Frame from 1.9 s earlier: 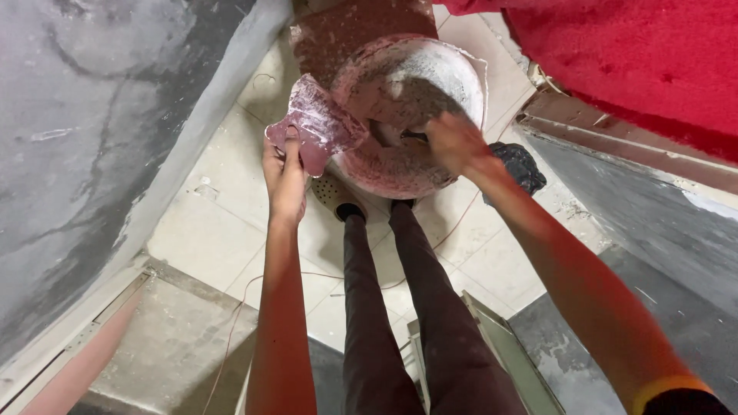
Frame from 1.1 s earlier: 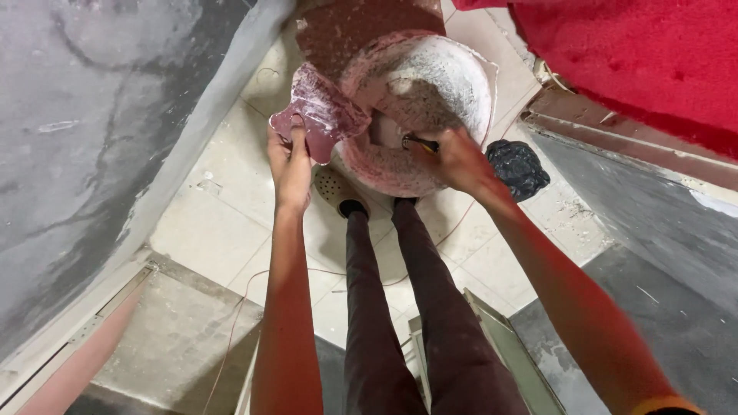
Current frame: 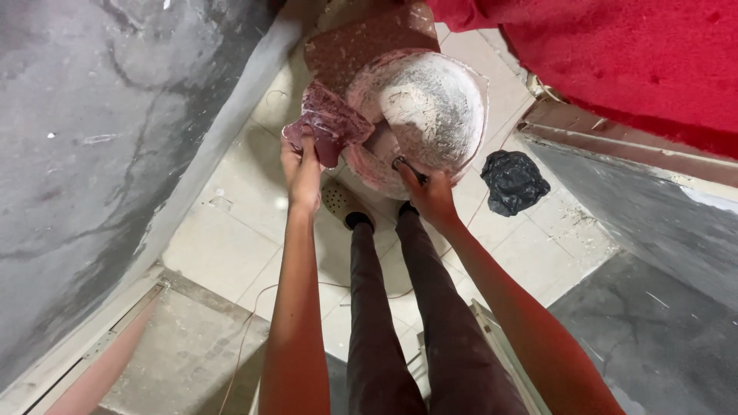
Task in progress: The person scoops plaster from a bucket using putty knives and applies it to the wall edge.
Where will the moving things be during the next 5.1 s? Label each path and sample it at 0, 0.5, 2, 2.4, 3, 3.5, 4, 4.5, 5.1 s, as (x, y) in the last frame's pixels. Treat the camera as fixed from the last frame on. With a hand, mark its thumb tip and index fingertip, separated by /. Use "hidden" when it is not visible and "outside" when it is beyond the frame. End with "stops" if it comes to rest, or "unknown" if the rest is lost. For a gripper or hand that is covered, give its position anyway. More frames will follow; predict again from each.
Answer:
maroon plastic scraper: (327, 123) (352, 163) (573, 296) (505, 233) (520, 259) (461, 286) (485, 291) (499, 271) (505, 253)
metal putty knife with black and yellow handle: (398, 163) (438, 172) (617, 176) (666, 266) (669, 333) (664, 271) (654, 277) (620, 284) (588, 295)
left hand: (305, 130)/(304, 121) (325, 170)/(330, 166) (507, 339)/(487, 313) (450, 291)/(426, 247) (491, 303)/(453, 257) (376, 312)/(362, 247) (408, 323)/(388, 247) (435, 296)/(413, 236) (458, 267)/(436, 211)
right hand: (401, 169)/(400, 159) (448, 184)/(435, 175) (577, 265)/(556, 222) (660, 318)/(658, 259) (653, 372)/(715, 322) (684, 309)/(662, 255) (673, 315)/(649, 256) (641, 316)/(623, 260) (597, 325)/(613, 282)

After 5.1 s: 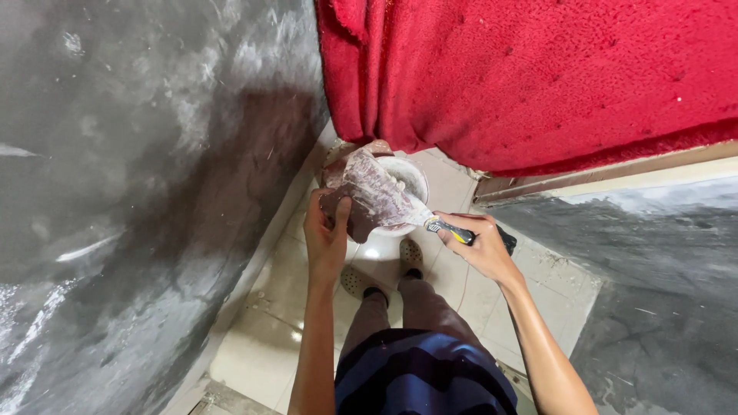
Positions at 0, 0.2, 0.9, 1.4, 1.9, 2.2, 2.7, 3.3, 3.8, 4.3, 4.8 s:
maroon plastic scraper: (364, 198) (364, 197) (333, 215) (343, 223) stops
metal putty knife with black and yellow handle: (429, 222) (426, 222) (452, 215) (414, 217) (390, 224) (385, 226) (393, 215) (389, 228) (394, 216) (392, 232) (396, 225)
left hand: (347, 201)/(343, 194) (344, 202)/(340, 194) (315, 222)/(311, 218) (337, 220)/(331, 221) (339, 221)/(336, 227) (340, 223)/(336, 230) (337, 222)/(330, 223) (341, 223)/(334, 227) stops
right hand: (440, 234)/(435, 214) (440, 235)/(434, 214) (461, 227)/(450, 218) (423, 226)/(421, 220) (395, 228)/(393, 224) (395, 236)/(390, 226) (401, 223)/(401, 216) (397, 233)/(391, 227) (402, 224)/(406, 224) (404, 235)/(398, 233) (399, 230)/(406, 230)

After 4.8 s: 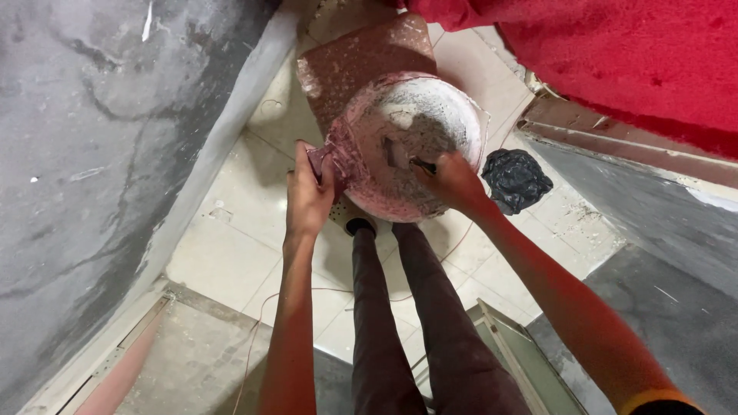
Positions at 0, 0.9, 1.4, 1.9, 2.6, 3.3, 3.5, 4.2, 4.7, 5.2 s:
metal putty knife with black and yellow handle: (413, 161) (479, 141) hidden hidden hidden hidden hidden hidden hidden hidden
left hand: (329, 159)/(317, 157) (290, 156)/(287, 154) unknown
right hand: (417, 172)/(426, 171) (514, 186)/(493, 145) unknown

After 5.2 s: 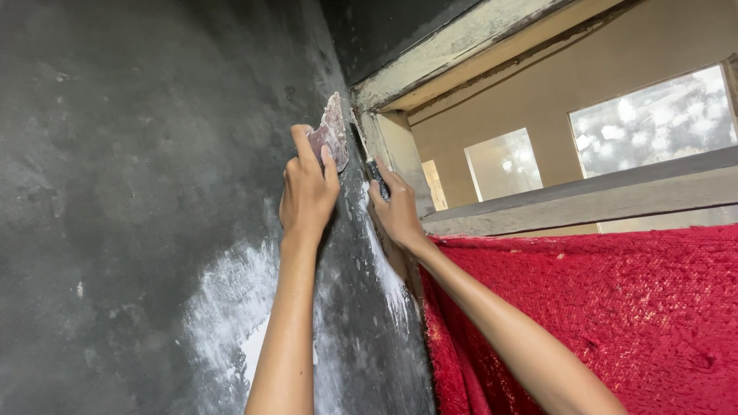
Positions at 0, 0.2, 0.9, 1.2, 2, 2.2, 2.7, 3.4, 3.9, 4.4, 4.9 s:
maroon plastic scraper: (331, 136) (329, 136) (328, 134) (325, 137) (309, 143) (308, 140) (305, 149) (303, 151) (306, 157) (300, 198) (309, 308)
metal putty knife with black and yellow handle: (370, 161) (378, 154) (361, 158) (359, 150) (357, 151) (349, 150) (349, 158) (346, 158) (347, 172) (349, 195) (377, 260)
left hand: (324, 148)/(306, 130) (323, 147)/(306, 128) (322, 147)/(304, 128) (319, 149)/(301, 131) (309, 154)/(291, 139) (307, 155)/(289, 139) (303, 161)/(288, 147) (301, 172)/(283, 157) (305, 173)/(289, 159) (298, 209)/(287, 200) (307, 320)/(291, 310)
right hand: (375, 180)/(379, 153) (381, 174)/(386, 150) (363, 184)/(368, 151) (362, 172)/(367, 140) (361, 168)/(363, 142) (354, 169)/(355, 144) (353, 177)/(354, 153) (353, 178)/(353, 153) (352, 194)/(353, 163) (357, 219)/(355, 183) (384, 290)/(387, 246)

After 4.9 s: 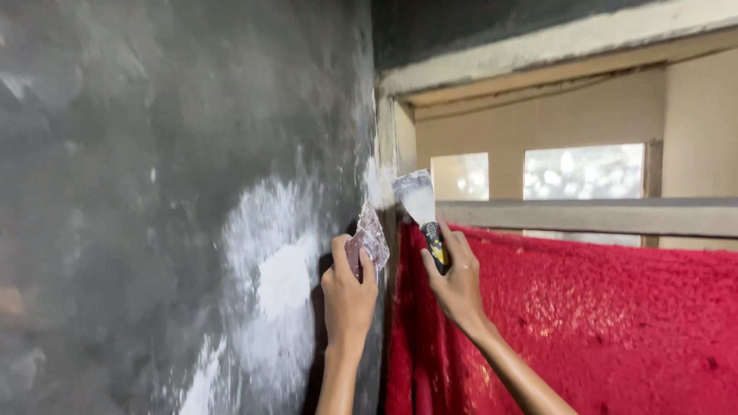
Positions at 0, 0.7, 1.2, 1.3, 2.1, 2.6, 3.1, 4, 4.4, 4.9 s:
maroon plastic scraper: (368, 242) outside outside outside outside outside outside outside outside outside
metal putty knife with black and yellow handle: (428, 225) outside outside outside outside outside outside outside outside outside
left hand: (364, 250)/(353, 239) outside outside outside outside outside outside outside outside outside
right hand: (426, 251)/(440, 216) outside outside outside outside outside outside outside outside outside

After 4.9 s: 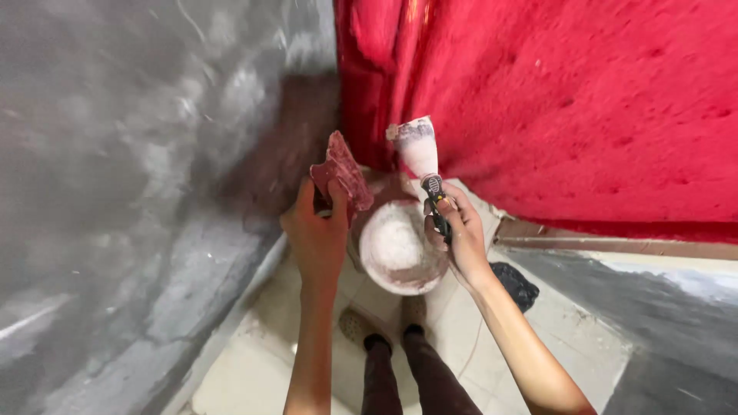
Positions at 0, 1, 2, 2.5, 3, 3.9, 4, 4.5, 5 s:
metal putty knife with black and yellow handle: (429, 179) outside hidden hidden hidden hidden hidden hidden hidden
right hand: (444, 203)/(432, 187) outside unknown

